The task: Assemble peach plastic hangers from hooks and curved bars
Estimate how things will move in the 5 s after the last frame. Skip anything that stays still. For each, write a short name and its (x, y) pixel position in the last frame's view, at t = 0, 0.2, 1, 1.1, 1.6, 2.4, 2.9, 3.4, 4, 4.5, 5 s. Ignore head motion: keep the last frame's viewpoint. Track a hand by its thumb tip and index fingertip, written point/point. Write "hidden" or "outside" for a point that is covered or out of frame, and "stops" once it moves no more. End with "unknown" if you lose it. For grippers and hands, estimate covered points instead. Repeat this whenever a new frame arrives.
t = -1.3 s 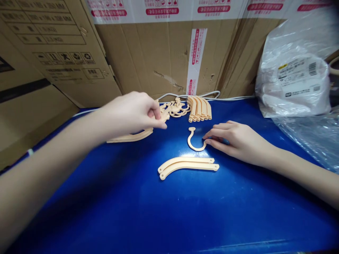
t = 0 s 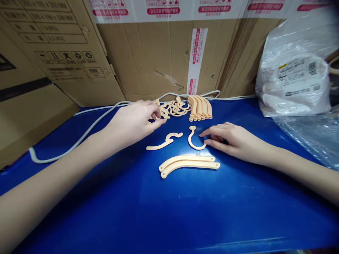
small S-shaped peach piece: (166, 143) (166, 143) (166, 143) (166, 143) (166, 143) (166, 143) (167, 137) (175, 133) (176, 132) (171, 131) (171, 129)
small S-shaped peach piece: hidden hidden hidden hidden (162, 94) (173, 138) (172, 138) (172, 139) (172, 135) (168, 134) (168, 132)
left hand: (165, 122)/(157, 122) (159, 116)/(155, 116) (157, 119)/(154, 121) (157, 119)/(154, 121) (166, 103)/(162, 96) (174, 144)/(168, 145) (173, 140)/(173, 134) (173, 142)/(176, 136) (172, 144)/(178, 136) (171, 144)/(173, 136) (171, 144)/(174, 135)

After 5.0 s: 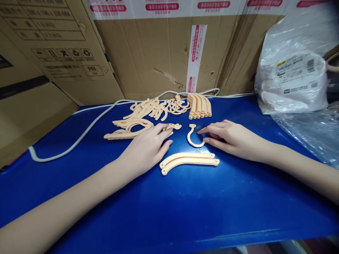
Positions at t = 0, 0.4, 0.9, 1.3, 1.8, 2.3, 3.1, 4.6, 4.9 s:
peach plastic hanger hook: (190, 142) (190, 142) (190, 142) (190, 142) (190, 142) (190, 143) (190, 133) (189, 136) (188, 139)
long curved peach bar: (189, 160) (189, 160) (189, 160) (189, 160) (189, 160) (189, 159) (204, 149) (166, 145) (166, 146)
left hand: (171, 141)/(174, 132) (171, 140)/(175, 130) (172, 139)/(175, 129) (175, 139)/(177, 128) (185, 169)/(172, 158) (183, 160)/(180, 159) (176, 145)/(177, 144) (173, 144)/(164, 152) (175, 147)/(164, 154)
right hand: (205, 140)/(198, 136) (204, 140)/(198, 136) (204, 140)/(198, 136) (204, 140)/(198, 136) (205, 134)/(195, 126) (197, 133)/(189, 130) (193, 136)/(192, 138) (191, 141)/(189, 142) (191, 141)/(189, 142)

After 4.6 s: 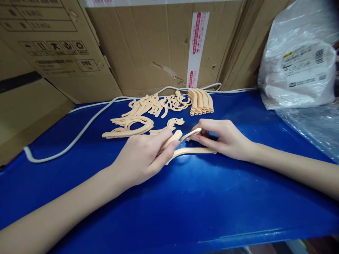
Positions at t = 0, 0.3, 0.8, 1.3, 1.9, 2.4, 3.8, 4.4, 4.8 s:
peach plastic hanger hook: (192, 133) (192, 137) (194, 127) (199, 120) (200, 120) (199, 120) (201, 120) (199, 122) (197, 124)
long curved peach bar: (167, 143) (167, 144) (170, 150) (171, 147) (170, 148) (173, 151) (174, 152) stops
left hand: (175, 142)/(166, 150) (178, 145)/(166, 153) (180, 150)/(167, 158) (182, 149)/(174, 150) (181, 151)/(187, 136) (182, 154)/(189, 143) (185, 157)/(188, 147) stops
right hand: (194, 138)/(192, 140) (195, 138)/(192, 140) (195, 132)/(191, 133) (192, 138)/(190, 137) (193, 135)/(192, 132) (194, 134)/(193, 128) (197, 133)/(195, 125) (196, 135)/(192, 127) (195, 137)/(190, 128)

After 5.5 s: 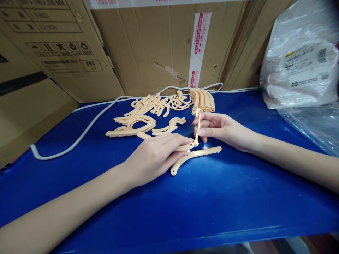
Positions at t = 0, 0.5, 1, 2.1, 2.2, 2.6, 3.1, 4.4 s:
long curved peach bar: (177, 149) (177, 148) (177, 150) (163, 141) (158, 142) (162, 139) (171, 142) (172, 145)
left hand: (186, 153)/(191, 146) (186, 152)/(189, 145) (187, 154)/(191, 147) (185, 146)/(190, 140) (183, 142)/(185, 136) (182, 143)/(189, 133) (184, 147)/(193, 135) (187, 153)/(195, 141)
right hand: (197, 135)/(194, 126) (198, 129)/(194, 119) (197, 134)/(190, 123) (197, 131)/(195, 121) (197, 130)/(194, 120) (198, 129)/(194, 118) (198, 127)/(194, 117) (199, 130)/(195, 121)

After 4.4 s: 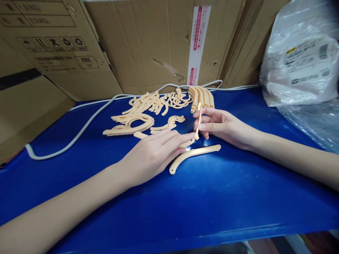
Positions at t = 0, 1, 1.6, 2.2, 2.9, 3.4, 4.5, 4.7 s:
peach plastic hanger hook: (200, 118) (202, 117) (202, 117) (202, 118) (204, 117) (202, 120) (199, 125) (198, 125)
long curved peach bar: (169, 144) (171, 145) (171, 146) (171, 148) (170, 148) (171, 148) (172, 152) (171, 152)
left hand: (185, 152)/(194, 139) (186, 152)/(195, 139) (187, 152)/(195, 140) (188, 154)/(197, 143) (187, 155)/(197, 143) (186, 154)/(197, 140) (188, 159)/(201, 149) (187, 159)/(199, 148)
right hand: (197, 128)/(194, 119) (198, 128)/(194, 119) (199, 128)/(194, 120) (199, 129)/(195, 120) (200, 129)/(197, 123) (199, 131)/(197, 125) (197, 138)/(195, 130) (197, 138)/(194, 130)

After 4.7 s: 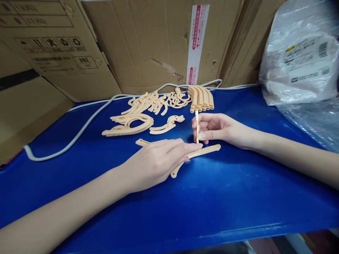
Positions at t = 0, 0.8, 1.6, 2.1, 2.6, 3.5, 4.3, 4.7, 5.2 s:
peach plastic hanger hook: (198, 125) (200, 124) (199, 123) (198, 129) (201, 123) (204, 115) (203, 122) (202, 126) (205, 124)
long curved peach bar: (171, 152) (168, 150) (166, 149) (165, 149) (162, 143) (167, 146) (170, 149) (171, 151) (172, 152)
long curved peach bar: (193, 154) (193, 154) (193, 154) (192, 158) (193, 163) stops
left hand: (187, 159)/(199, 148) (179, 156)/(197, 147) (180, 156)/(195, 142) (181, 155)/(196, 141) (181, 146)/(189, 132) (184, 151)/(192, 138) (188, 158)/(200, 143) (187, 161)/(201, 148) (186, 161)/(201, 151)
right hand: (197, 138)/(194, 130) (196, 138)/(200, 130) (194, 136)/(197, 128) (193, 143)/(200, 135) (191, 134)/(197, 129) (199, 125)/(201, 123) (198, 133)/(200, 130) (197, 137)/(201, 134) (196, 137)/(201, 134)

